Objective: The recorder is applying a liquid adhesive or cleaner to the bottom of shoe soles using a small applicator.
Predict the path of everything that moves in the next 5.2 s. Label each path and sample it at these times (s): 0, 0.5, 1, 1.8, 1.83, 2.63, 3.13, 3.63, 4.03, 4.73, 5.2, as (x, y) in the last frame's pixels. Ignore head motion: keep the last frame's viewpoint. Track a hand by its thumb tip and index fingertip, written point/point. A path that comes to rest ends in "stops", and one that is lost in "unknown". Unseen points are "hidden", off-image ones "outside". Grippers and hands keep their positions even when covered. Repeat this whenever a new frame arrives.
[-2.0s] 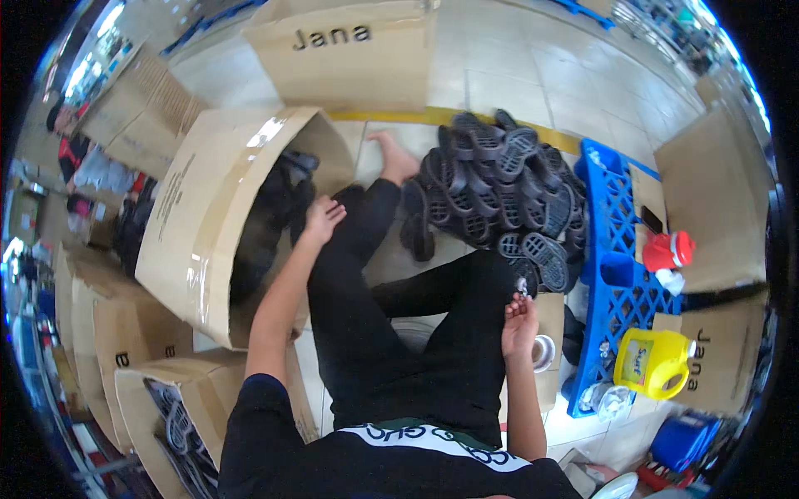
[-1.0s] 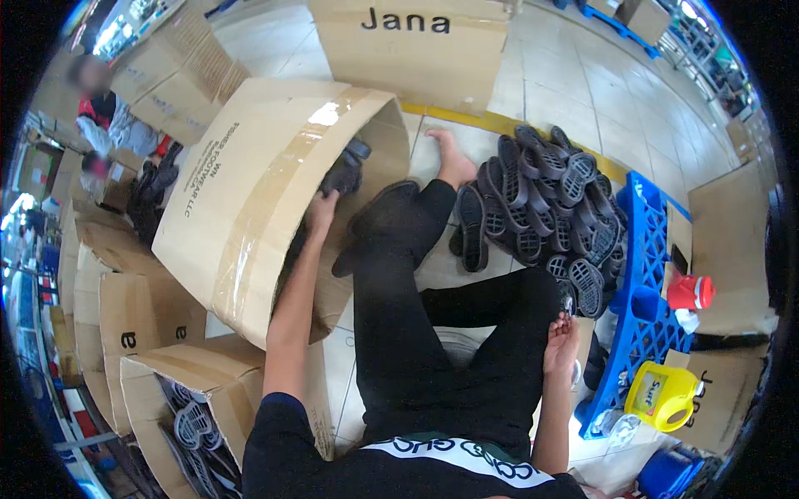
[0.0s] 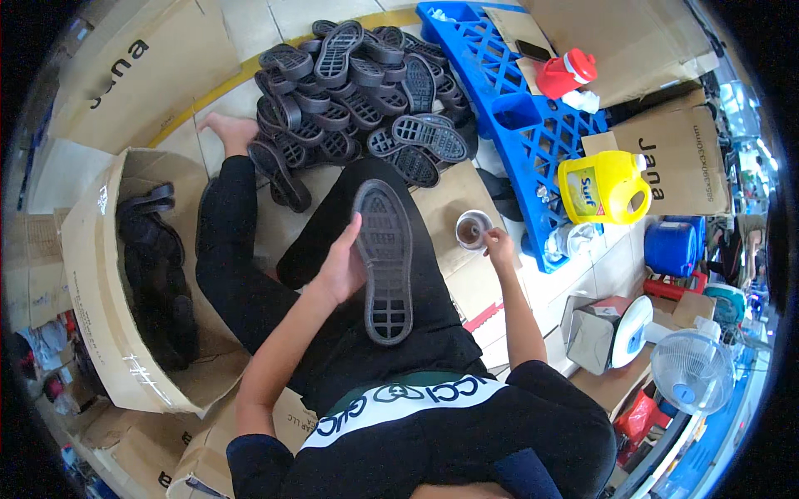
small metal applicator with swab: (479, 231) (493, 235) (485, 228) (338, 178) (337, 177) (318, 240) (352, 305) (303, 190) (281, 177) (364, 250) (372, 303)
dark rubber shoe sole: (385, 259) (383, 258) (385, 258) (360, 249) (359, 248) (345, 252) (319, 238) (327, 238) stops
left hand: (355, 212)/(387, 218) (347, 208)/(384, 210) (349, 209)/(388, 210) (300, 208)/(349, 190) (300, 208)/(348, 190) (280, 215)/(337, 187) (253, 216)/(307, 178) (260, 212)/(313, 180) (265, 212)/(315, 188) (274, 207)/(317, 184) (271, 211)/(307, 186)
right hand: (482, 232)/(484, 233) (498, 234)/(500, 236) (490, 229)/(493, 232) (359, 174)/(353, 187) (358, 173)/(352, 186) (334, 237)/(336, 229) (367, 305)/(370, 297) (332, 201)/(323, 190) (306, 186)/(296, 178) (384, 258)/(380, 249) (377, 304)/(385, 298)

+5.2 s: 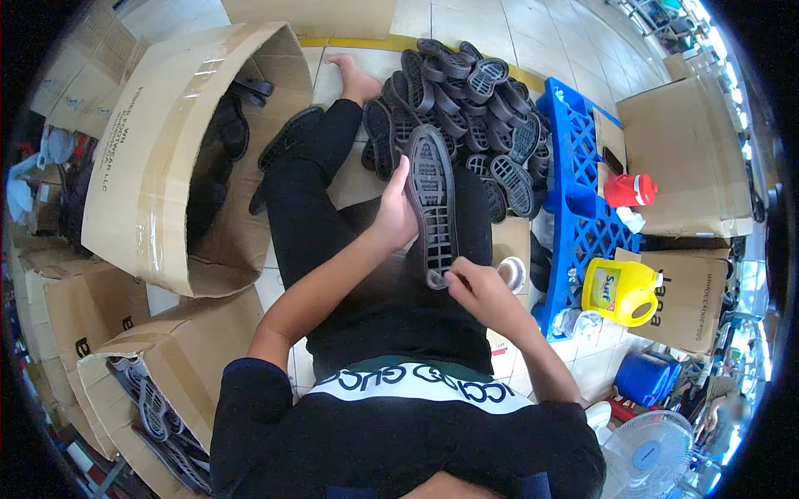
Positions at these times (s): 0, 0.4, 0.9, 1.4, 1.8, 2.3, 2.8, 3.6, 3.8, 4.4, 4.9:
small metal applicator with swab: (443, 278) (439, 209) (455, 255) (453, 279) (446, 267) (503, 213) (494, 216) (505, 217) (495, 212) (499, 253) (506, 277)
dark rubber shoe sole: (433, 206) (434, 207) (433, 205) (434, 207) (425, 206) (430, 217) (482, 67) stops
dark rubber shoe sole: (290, 136) (290, 136) (290, 136) (290, 136) (290, 136) (290, 136) (290, 136) (290, 136) (284, 137) (315, 82) (431, 169)
left hand: (401, 157)/(439, 158) (403, 156)/(438, 156) (403, 155)/(438, 157) (404, 154)/(438, 158) (399, 157)/(433, 159) (427, 203)/(437, 212) (442, 71)/(442, 80) (281, 162)/(277, 171) (265, 167)/(267, 171) (281, 134)/(296, 108) (391, 177)/(402, 172)
right hand: (450, 280)/(456, 280) (453, 227)/(454, 218) (470, 273)/(470, 263) (473, 292)/(467, 281) (467, 284)/(462, 276) (499, 224)/(496, 224) (498, 226)/(494, 226) (510, 228)/(505, 226) (503, 224)/(497, 222) (503, 259)/(501, 260) (509, 278)/(510, 279)

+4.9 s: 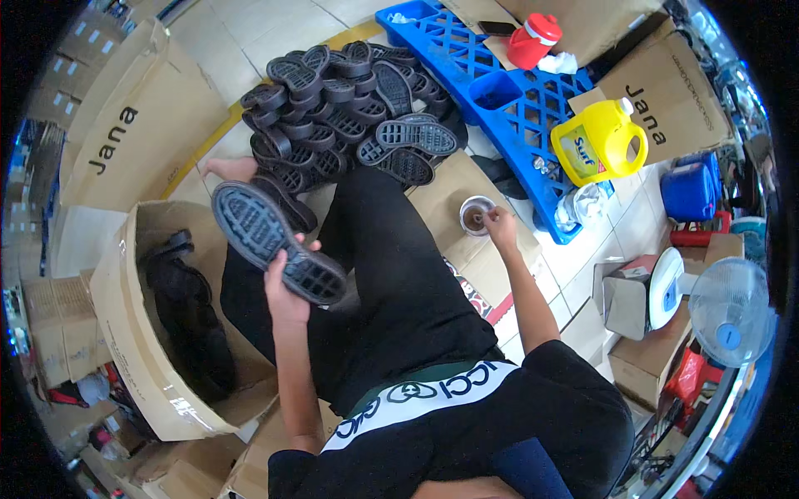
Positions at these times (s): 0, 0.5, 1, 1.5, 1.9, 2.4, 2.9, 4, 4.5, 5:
small metal applicator with swab: (482, 216) (493, 213) (511, 216) (345, 190) (271, 196) (269, 202) (318, 284) (242, 201) (268, 196) (322, 253)
left hand: (281, 253)/(291, 236) (291, 256)/(307, 241) (287, 257)/(305, 240) (262, 252)/(304, 225) (260, 253)/(299, 224) (262, 248)/(300, 221) (253, 256)/(284, 224) (258, 253)/(293, 224) (258, 253)/(290, 224) (246, 264)/(270, 229)
right hand: (485, 215)/(488, 214) (498, 213)/(502, 213) (518, 213)/(524, 214) (369, 192)/(363, 196) (284, 192)/(282, 200) (276, 194)/(280, 202) (326, 278)/(326, 269) (265, 199)/(249, 193) (281, 199)/(282, 193) (341, 251)/(338, 247)

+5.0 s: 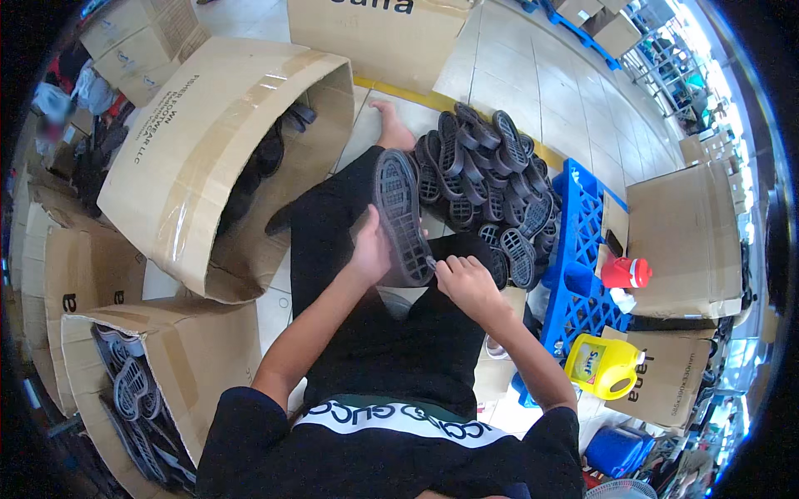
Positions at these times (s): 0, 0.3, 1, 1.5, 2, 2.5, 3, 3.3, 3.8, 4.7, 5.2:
small metal applicator with swab: (431, 263) (414, 280) (418, 282) (420, 258) (416, 286) (492, 279) (501, 296) (506, 293) (514, 294) (508, 282) (497, 289)
dark rubber shoe sole: (402, 217) (401, 218) (403, 221) (408, 228) (401, 228) (420, 234) (504, 245) stops
dark rubber shoe sole: hidden hidden hidden hidden hidden hidden hidden hidden hidden (374, 153) (471, 294)
left hand: (368, 204)/(412, 207) (368, 204)/(410, 207) (371, 204)/(413, 208) (377, 207)/(420, 213) (376, 207)/(416, 218) (419, 211)/(441, 226) (448, 168)/(450, 167) (362, 170)/(367, 168) (241, 194)/(244, 190) (350, 154)/(365, 145) (443, 272)/(478, 317)
right hand: (444, 276)/(447, 273) (422, 289)/(429, 285) (434, 299)/(427, 291) (433, 282)/(429, 271) (430, 305)/(428, 294) (498, 288)/(498, 286) (499, 303)/(497, 301) (506, 303)/(503, 299) (514, 298)/(509, 294) (511, 294)/(506, 291) (505, 304)/(499, 299)

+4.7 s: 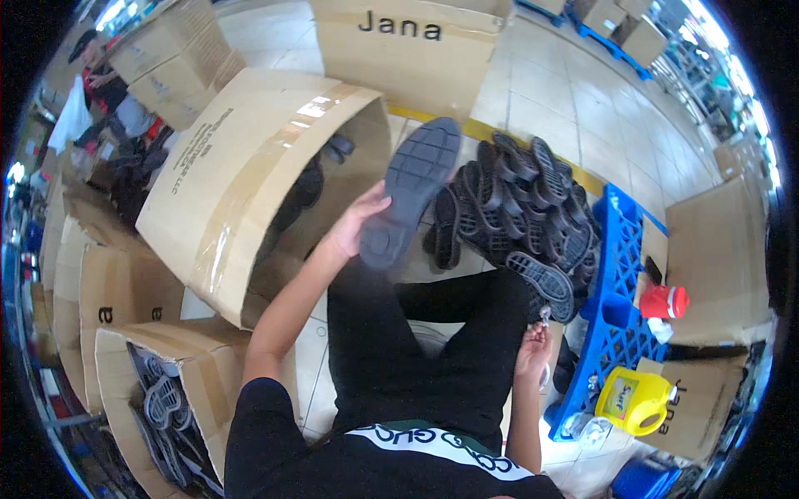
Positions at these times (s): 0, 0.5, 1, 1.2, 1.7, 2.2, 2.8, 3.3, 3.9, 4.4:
small metal applicator with swab: (544, 317) (533, 323) (531, 375) (530, 373) (542, 389) (539, 390) (547, 397) (545, 373) (534, 269) (528, 259)
dark rubber shoe sole: (409, 192) (504, 337) (495, 317) (496, 308) stops
left hand: (384, 194)/(400, 183) (476, 316)/(509, 357) (488, 305)/(508, 316) (481, 305)/(497, 308) (482, 305)/(496, 303) (479, 303)/(493, 302) (480, 305)/(495, 305) (484, 298)/(502, 303) (484, 295)/(515, 308) (483, 297)/(513, 312)
right hand: (547, 329)/(542, 325) (540, 338)/(535, 334) (531, 376)/(532, 378) (531, 373)/(533, 375) (548, 391)/(548, 394) (547, 392)/(547, 396) (551, 398)/(550, 401) (556, 372)/(556, 374) (553, 275)/(542, 280) (546, 261)/(535, 267)

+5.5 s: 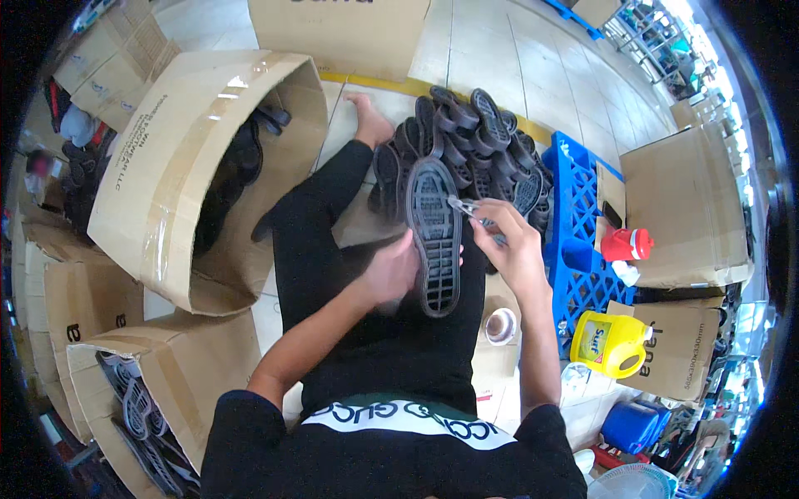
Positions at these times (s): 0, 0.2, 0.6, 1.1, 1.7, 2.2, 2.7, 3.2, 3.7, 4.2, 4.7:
small metal applicator with swab: (467, 208) (451, 184) (444, 173) (452, 209) (447, 283) (428, 228) (438, 294) (442, 285) (442, 281) (482, 263) (483, 262)
dark rubber shoe sole: (434, 237) (439, 240) (439, 242) (434, 233) (414, 215) (422, 224) (417, 222) (418, 223) (406, 226) (428, 242) (487, 224)
left hand: (412, 224)/(452, 228) (416, 226)/(455, 233) (416, 228)/(455, 235) (405, 220)/(443, 225) (376, 207)/(422, 202) (387, 209)/(430, 211) (378, 206)/(428, 206) (380, 205)/(430, 208) (377, 206)/(418, 212) (443, 210)/(443, 232) (399, 147)/(401, 150)
right hand: (476, 227)/(480, 215) (467, 204)/(467, 193) (457, 196)/(454, 182) (460, 229)/(467, 224) (459, 299)/(462, 289) (445, 244)/(445, 234) (459, 310)/(452, 299) (463, 304)/(458, 296) (450, 295)/(452, 283) (489, 274)/(487, 273) (489, 271)/(486, 266)

